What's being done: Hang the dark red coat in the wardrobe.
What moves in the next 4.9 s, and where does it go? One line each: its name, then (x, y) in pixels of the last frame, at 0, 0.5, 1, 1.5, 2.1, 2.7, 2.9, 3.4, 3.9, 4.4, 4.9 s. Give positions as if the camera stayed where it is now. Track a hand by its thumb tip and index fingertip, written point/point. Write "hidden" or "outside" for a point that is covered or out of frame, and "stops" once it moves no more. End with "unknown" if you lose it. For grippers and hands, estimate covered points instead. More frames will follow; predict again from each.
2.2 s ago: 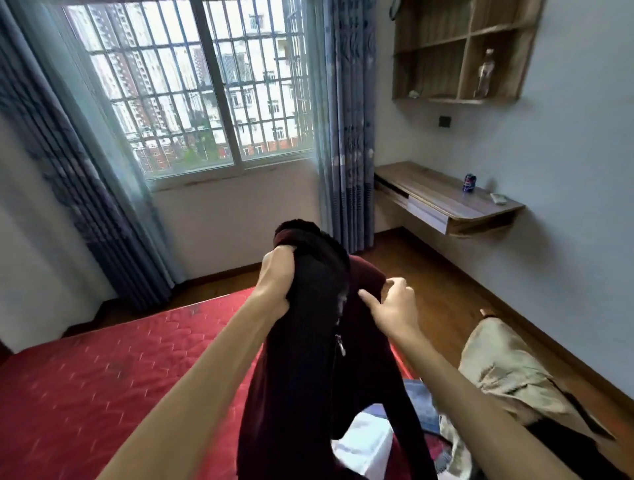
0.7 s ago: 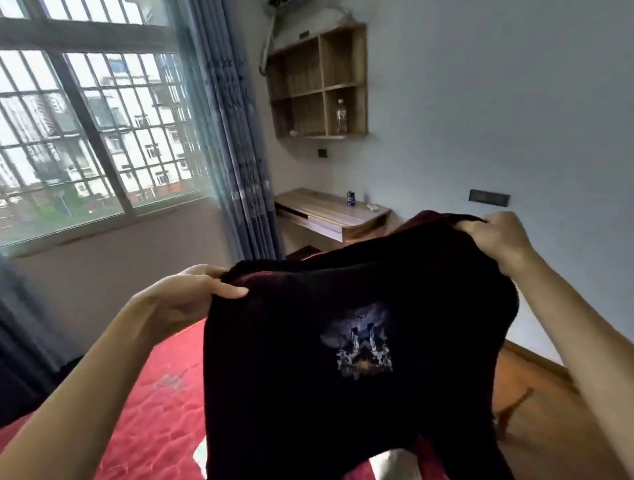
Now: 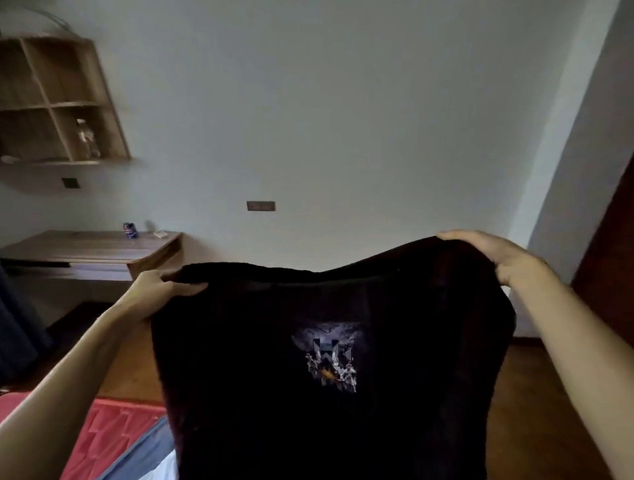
dark red zippered coat: (332, 366) (627, 444) outside hidden hidden hidden hidden hidden hidden hidden hidden
left hand: (204, 294)/(202, 287) (565, 280)/(544, 278) outside unknown
right hand: (434, 235)/(429, 252) outside outside unknown

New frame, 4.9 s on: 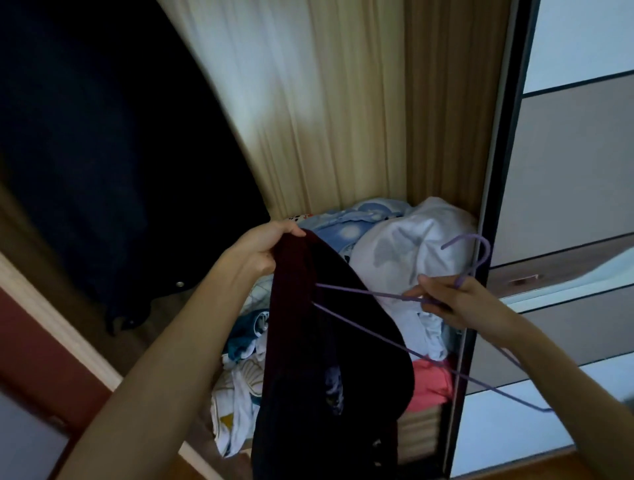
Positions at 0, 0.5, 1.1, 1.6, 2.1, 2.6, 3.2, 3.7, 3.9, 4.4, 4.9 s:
dark red zippered coat: (327, 366) (352, 376) (325, 404) (290, 400) (258, 432) (276, 396) (268, 372) (259, 364) (278, 349) (281, 284) (361, 173)
purple hanger: (426, 327) (394, 323) (401, 325) (354, 289) (260, 303) (229, 300) (250, 294) (225, 251) (227, 207) (225, 120) outside
left hand: (302, 241)/(305, 238) (329, 254)/(336, 256) (338, 283)/(314, 298) (290, 263)/(284, 288) (201, 299)/(190, 328) (153, 331)/(172, 346) (200, 290)/(173, 331) (199, 256)/(168, 304) (216, 256)/(186, 301) (226, 184)/(189, 225) outside/(266, 40)
right hand: (418, 278)/(404, 299) (375, 263)/(369, 251) (350, 252)/(349, 251) (356, 423)/(364, 420) (358, 331)/(364, 329) (340, 250)/(349, 244) (277, 249)/(276, 244) (314, 233)/(264, 214) (276, 235)/(261, 209) (308, 189)/(321, 209) outside/(317, 34)

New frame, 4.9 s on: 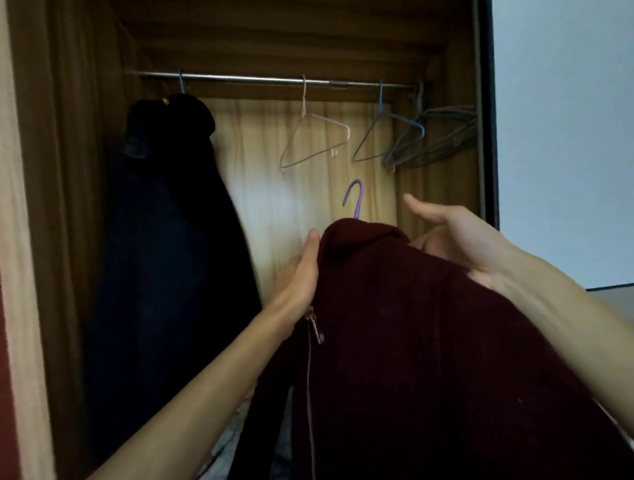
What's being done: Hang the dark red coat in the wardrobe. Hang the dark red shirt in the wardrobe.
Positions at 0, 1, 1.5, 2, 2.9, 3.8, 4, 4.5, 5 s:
dark red zippered coat: (406, 361) (278, 230) (272, 210) (271, 211) (268, 271) (282, 352) (282, 352) hidden hidden
purple hanger: (357, 206) (259, 110) (240, 90) (243, 99) (237, 103) hidden hidden hidden hidden
left hand: (316, 227)/(332, 253) (237, 123)/(244, 126) (248, 127)/(239, 113) (253, 138)/(243, 129) (252, 271)/(246, 250) outside unknown
right hand: (398, 203)/(382, 271) (241, 118)/(255, 121) (228, 108)/(232, 107) (235, 110)/(238, 114) (300, 222)/(297, 233) outside outside unknown

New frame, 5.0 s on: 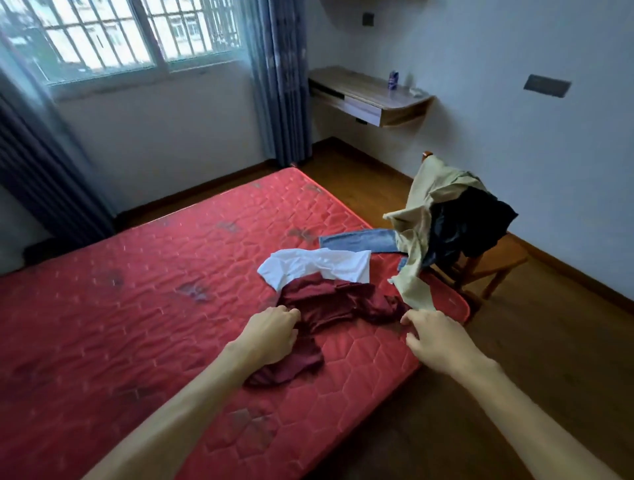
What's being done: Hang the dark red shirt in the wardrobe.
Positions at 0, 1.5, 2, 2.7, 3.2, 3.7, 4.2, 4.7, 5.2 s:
dark red button-up shirt: (322, 312) (322, 312) (314, 306) (261, 275) (245, 281) (243, 250) (242, 222) (226, 217) (244, 188)
left hand: (296, 325)/(295, 318) (299, 307)/(288, 295) (300, 318)/(298, 324) (262, 243)/(265, 247) (208, 251)/(210, 239) (195, 214)/(195, 213) (150, 159)/(153, 164) (175, 124)/(184, 128) (224, 148)/(221, 130)
right hand: (408, 330)/(401, 318) (325, 300)/(333, 286) (314, 309)/(314, 314) (271, 281)/(266, 257) (231, 206)/(232, 218) (266, 171)/(253, 172) (285, 159)/(272, 156) (190, 155)/(193, 150) (233, 109)/(231, 105)

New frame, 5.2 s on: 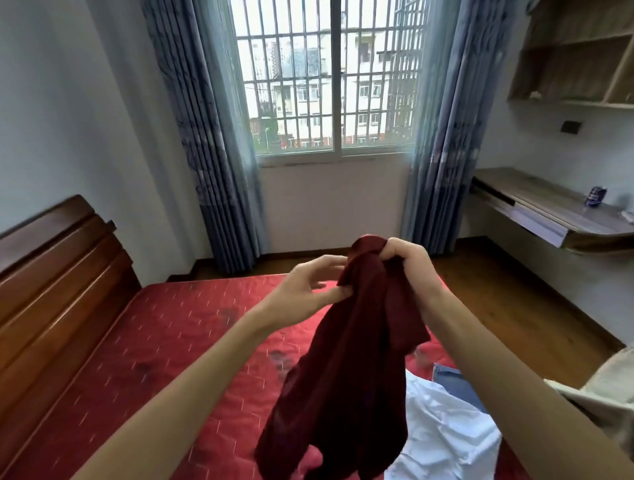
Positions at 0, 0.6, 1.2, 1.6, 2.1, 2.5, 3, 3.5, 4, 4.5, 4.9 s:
dark red button-up shirt: (352, 366) (329, 367) (296, 353) (309, 344) (324, 320) (312, 335) (319, 336) (552, 478) hidden hidden hidden
left hand: (348, 292)/(353, 267) (341, 249)/(313, 267) (320, 274)/(319, 268) (265, 260)/(255, 252) (232, 249)/(226, 261) (245, 276)/(243, 281) (278, 263)/(262, 297) (451, 327)/(449, 312) unknown
right hand: (373, 258)/(371, 262) (348, 307)/(348, 309) (340, 285)/(334, 284) (382, 250)/(370, 244) (414, 246)/(406, 239) (399, 253)/(399, 256) (463, 251)/(468, 266) outside unknown

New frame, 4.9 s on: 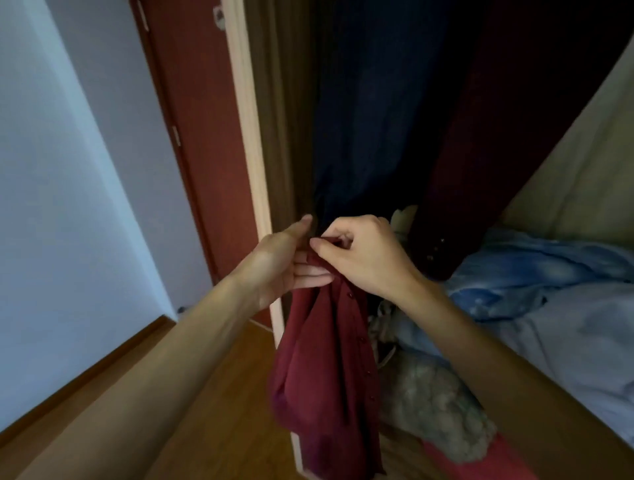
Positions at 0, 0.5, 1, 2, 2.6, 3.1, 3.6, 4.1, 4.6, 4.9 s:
dark red button-up shirt: (329, 361) (443, 161) (548, 38) (530, 34) (568, 169) outside outside outside outside outside
left hand: (312, 222)/(332, 243) (464, 43)/(486, 46) outside outside outside outside (624, 330)/(603, 369) (431, 310)/(435, 319) (461, 366)/(457, 377) outside
right hand: (314, 239)/(319, 249) outside/(486, 31) outside outside outside outside outside outside outside outside/(610, 479)

